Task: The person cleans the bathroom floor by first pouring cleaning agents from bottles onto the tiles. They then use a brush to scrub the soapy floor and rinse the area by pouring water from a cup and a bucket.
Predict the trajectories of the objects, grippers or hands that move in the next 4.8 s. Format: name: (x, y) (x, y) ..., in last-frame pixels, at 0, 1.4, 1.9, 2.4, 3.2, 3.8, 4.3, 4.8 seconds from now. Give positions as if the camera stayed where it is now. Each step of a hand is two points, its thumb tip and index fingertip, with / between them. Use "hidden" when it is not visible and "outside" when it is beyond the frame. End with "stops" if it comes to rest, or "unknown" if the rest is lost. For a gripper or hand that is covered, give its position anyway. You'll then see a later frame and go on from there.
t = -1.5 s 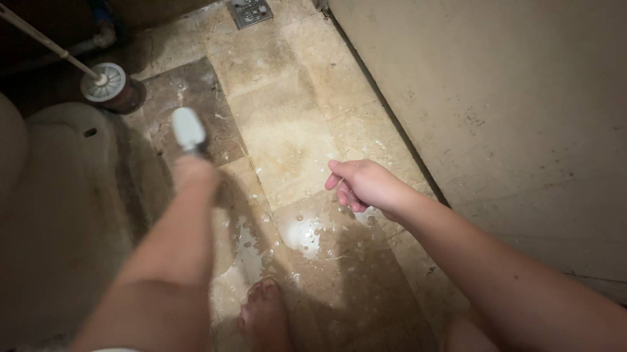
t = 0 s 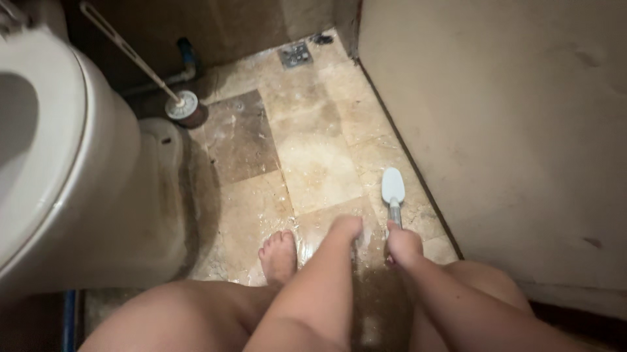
white scrub brush with grey handle: (394, 199) (441, 250) (449, 276) (402, 183) (407, 204) (368, 165) (319, 119) (322, 141)
left hand: (362, 219)/(359, 229) (402, 201)/(407, 206) (396, 204)/(401, 206) (377, 208)/(381, 210) (389, 209)/(390, 218) (383, 179)/(388, 189) (323, 129)/(321, 142) (321, 152)/(315, 163)
right hand: (389, 219)/(387, 240) (458, 283)/(460, 298) (476, 321)/(476, 340) (417, 207)/(420, 228) (425, 229)/(435, 252) (379, 194)/(379, 208) (372, 182)/(372, 189) (382, 180)/(383, 191)

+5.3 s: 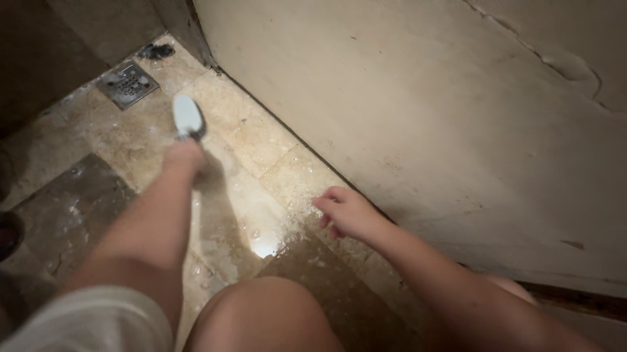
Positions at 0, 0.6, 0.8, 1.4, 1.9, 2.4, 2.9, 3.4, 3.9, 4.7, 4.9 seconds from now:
white scrub brush with grey handle: (188, 131) (206, 138) (207, 117) (208, 110) (184, 115) (184, 158) (176, 180) (166, 185) (160, 141) (193, 173) (168, 163)
left hand: (195, 147)/(189, 155) (206, 150)/(201, 157) (210, 126)/(208, 140) (212, 124)/(207, 135) (183, 128)/(176, 143) (185, 179)/(175, 193) (179, 200)/(172, 213) (176, 209)/(166, 217) (164, 156)/(166, 169) (199, 196)/(189, 207) (172, 183)/(168, 201)
right hand: (316, 202)/(319, 210) (313, 196)/(318, 207) (307, 186)/(311, 199) (315, 191)/(318, 204) (304, 187)/(309, 201) (303, 198)/(309, 211) (245, 126)/(229, 150) (233, 144)/(218, 167) (244, 156)/(230, 178) (260, 157)/(248, 178) (261, 160)/(250, 181)

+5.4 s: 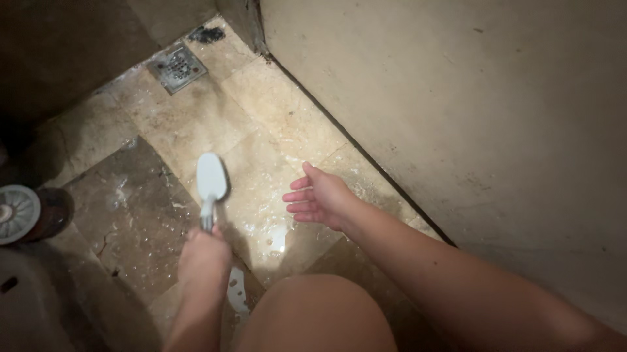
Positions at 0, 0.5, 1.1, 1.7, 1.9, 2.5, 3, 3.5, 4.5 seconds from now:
white scrub brush with grey handle: (210, 198) (180, 162) (199, 142) (144, 143) (189, 217) (145, 169) (151, 162) (224, 156) (307, 216)
left hand: (213, 225)/(203, 240) (194, 182)/(181, 192) (208, 160)/(205, 173) (164, 174)/(163, 189) (204, 248)/(189, 257) (158, 188)/(149, 199) (168, 186)/(168, 195) (228, 178)/(226, 186) (338, 233)/(343, 249)
right hand: (307, 166)/(296, 187) (304, 167)/(293, 188) (301, 167)/(289, 189) (301, 164)/(290, 186) (285, 169)/(275, 193) (272, 150)/(247, 176) (274, 154)/(253, 180) (302, 171)/(281, 195) (333, 249)/(326, 253)

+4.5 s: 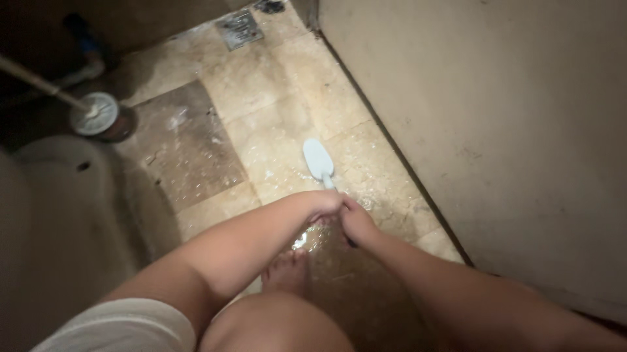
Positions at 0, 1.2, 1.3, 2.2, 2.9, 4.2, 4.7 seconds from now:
white scrub brush with grey handle: (325, 175) (324, 256) (303, 240) (320, 271) outside (428, 342) outside
left hand: (349, 195)/(350, 212) outside outside outside outside outside outside
right hand: (341, 208)/(334, 211) (349, 273)/(362, 267) (328, 253)/(345, 259) (345, 295)/(368, 305) outside outside outside

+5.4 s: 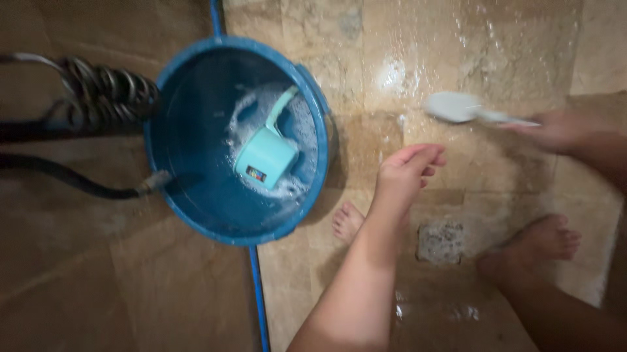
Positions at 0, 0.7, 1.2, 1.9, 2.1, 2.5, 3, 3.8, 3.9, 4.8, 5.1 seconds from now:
white scrub brush with grey handle: (476, 112) (506, 90) (521, 103) (447, 193) (441, 112) (441, 208) (487, 162) (538, 205) (514, 205) (437, 152) (425, 144)
left hand: (432, 151)/(439, 150) (460, 117)/(471, 117) (452, 148)/(462, 149) (425, 173)/(435, 169) (422, 175)/(431, 172) (418, 178)/(427, 176) (430, 177)/(438, 175) (457, 171)/(465, 169) (457, 171)/(465, 169) (332, 173)/(337, 169) (291, 181)/(298, 179)
right hand: (507, 128)/(524, 130) (498, 128)/(511, 128) (511, 234)/(544, 204) (476, 234)/(491, 224) (459, 217)/(474, 205) (485, 251)/(510, 234) (491, 253)/(519, 231) (496, 240)/(524, 239) (490, 239)/(520, 240) (440, 177)/(447, 185) (440, 163)/(442, 172)

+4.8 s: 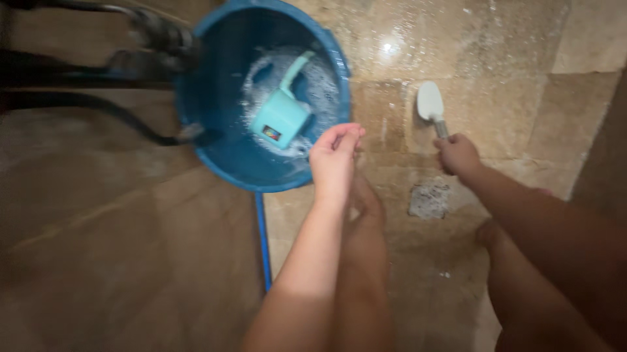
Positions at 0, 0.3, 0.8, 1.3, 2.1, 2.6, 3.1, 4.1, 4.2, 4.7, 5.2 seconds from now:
white scrub brush with grey handle: (436, 117) (427, 110) (411, 77) (401, 97) stops
turquoise plastic water dipper: (281, 117) (281, 117) (282, 111) (293, 123) (316, 96) outside outside (520, 74) (533, 108) outside (617, 74)
left hand: (354, 129)/(357, 126) (321, 135)/(325, 134) (294, 108)/(283, 105) (298, 130)/(298, 124) (298, 178)/(306, 172) (396, 119)/(394, 120) (437, 12)/outside (435, 136)/(448, 145) (439, 141)/(447, 145) (484, 41)/(494, 52) (457, 91)/(467, 99)
right hand: (435, 141)/(440, 148) (436, 128)/(436, 137) (417, 117)/(426, 109) (407, 120)/(411, 121) (372, 113)/(384, 148) (566, 135)/(517, 108) (522, 51)/outside (536, 160)/(523, 159) (533, 139)/(524, 147) outside (622, 88)/(604, 99)

